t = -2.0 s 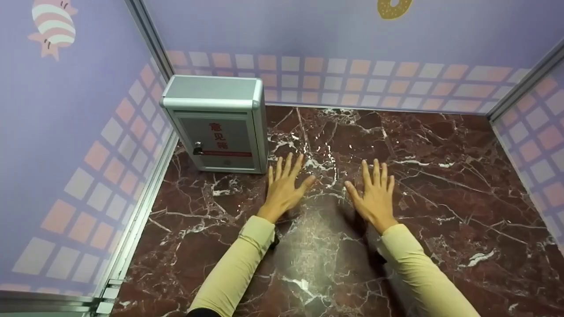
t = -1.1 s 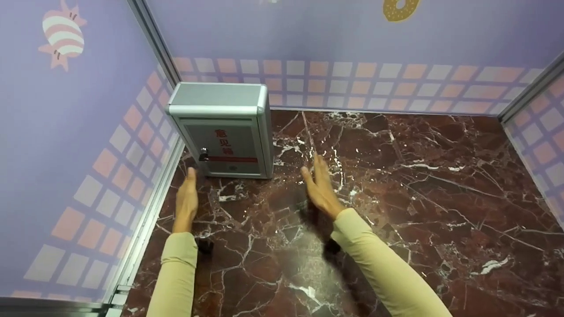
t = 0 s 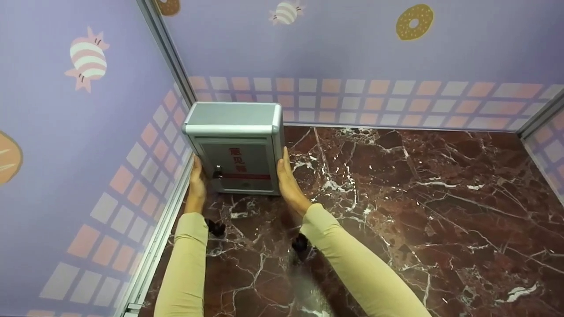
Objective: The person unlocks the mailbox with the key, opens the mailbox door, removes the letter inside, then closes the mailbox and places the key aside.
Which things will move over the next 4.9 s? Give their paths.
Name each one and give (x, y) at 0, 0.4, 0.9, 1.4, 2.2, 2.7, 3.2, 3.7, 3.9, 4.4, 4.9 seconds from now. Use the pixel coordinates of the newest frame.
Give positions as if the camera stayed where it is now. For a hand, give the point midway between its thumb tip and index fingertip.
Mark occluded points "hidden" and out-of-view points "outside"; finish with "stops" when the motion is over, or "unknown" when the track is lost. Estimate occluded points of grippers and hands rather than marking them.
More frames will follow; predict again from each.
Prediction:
silver metal mailbox: (237, 149) (241, 149) (256, 155) (282, 160) (340, 166) (371, 169) (375, 169) stops
small black-headed key: (218, 173) (218, 173) (218, 173) (218, 173) (218, 173) (218, 173) (218, 173) (218, 173) (218, 173) (218, 173) (341, 206)
left hand: (192, 152) (198, 157) (215, 161) (237, 166) (289, 166) (316, 167) (319, 168) (318, 160) (319, 157) stops
right hand: (281, 149) (285, 150) (301, 155) (328, 161) (383, 174) (410, 175) (414, 176) (421, 179) (411, 196) (339, 197) (335, 197)

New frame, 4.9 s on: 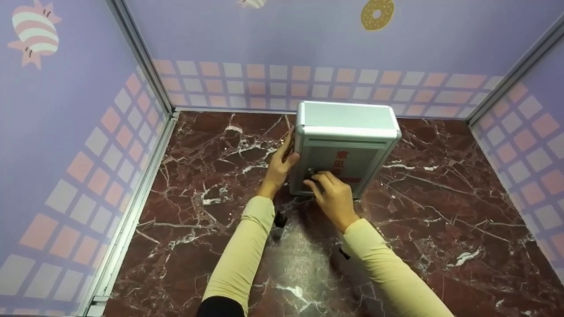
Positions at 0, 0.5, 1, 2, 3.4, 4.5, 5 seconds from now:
right hand: (306, 177) (306, 176) (307, 177) (308, 176) (309, 180) (311, 184) (313, 187)

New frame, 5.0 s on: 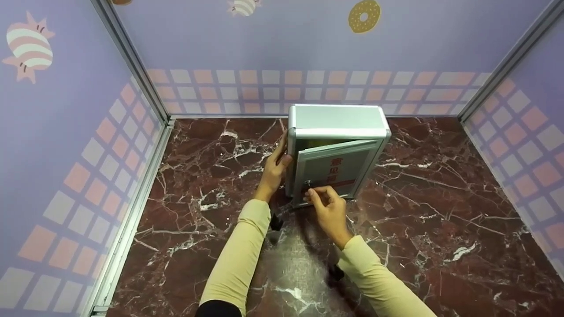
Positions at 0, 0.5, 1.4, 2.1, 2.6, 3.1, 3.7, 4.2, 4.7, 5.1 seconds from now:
small black-headed key: (308, 188) (310, 189) (312, 194) (315, 197) (317, 199) (318, 200) (320, 201) (326, 200) (329, 201) (333, 202)
right hand: (307, 189) (308, 190) (311, 194) (313, 197) (315, 200) (317, 202) (319, 203) (325, 201) (330, 202) (333, 203)

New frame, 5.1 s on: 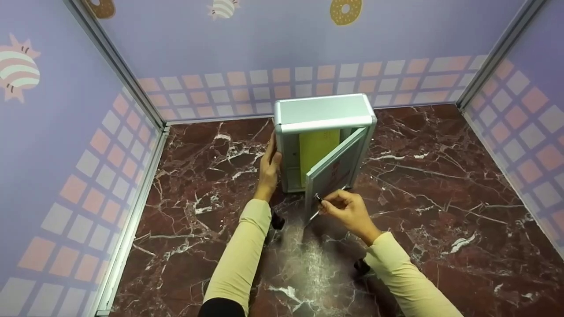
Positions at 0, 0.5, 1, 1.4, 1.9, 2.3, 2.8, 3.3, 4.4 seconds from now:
small black-headed key: (320, 200) (323, 202) (327, 205) (330, 206) (336, 209) (339, 211) (341, 211) (347, 212) (359, 214)
right hand: (320, 201) (323, 202) (325, 204) (329, 205) (335, 207) (338, 208) (341, 208) (347, 209) (358, 210)

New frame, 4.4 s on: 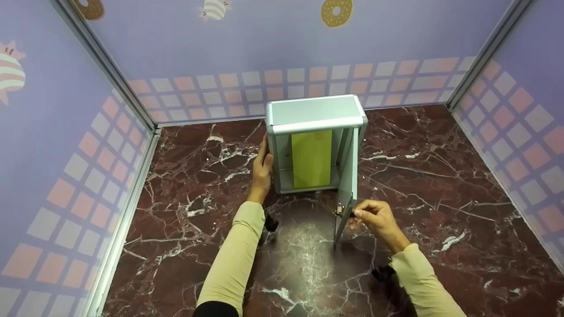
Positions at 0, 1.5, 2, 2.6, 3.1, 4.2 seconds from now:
left hand: (265, 141) (265, 141) (265, 141) (265, 141) (256, 148) (301, 153)
right hand: (351, 210) (374, 208) (378, 203) stops

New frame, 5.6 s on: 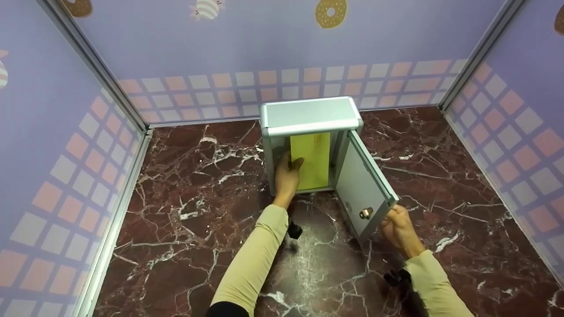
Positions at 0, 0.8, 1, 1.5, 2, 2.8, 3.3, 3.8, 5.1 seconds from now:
yellow envelope: (311, 161) (313, 160) (315, 159) (319, 158) (308, 173) (249, 212) (246, 195) stops
left hand: (296, 151) (300, 152) (301, 155) (303, 163) (289, 175) (229, 199) (229, 187) (228, 188) (234, 195)

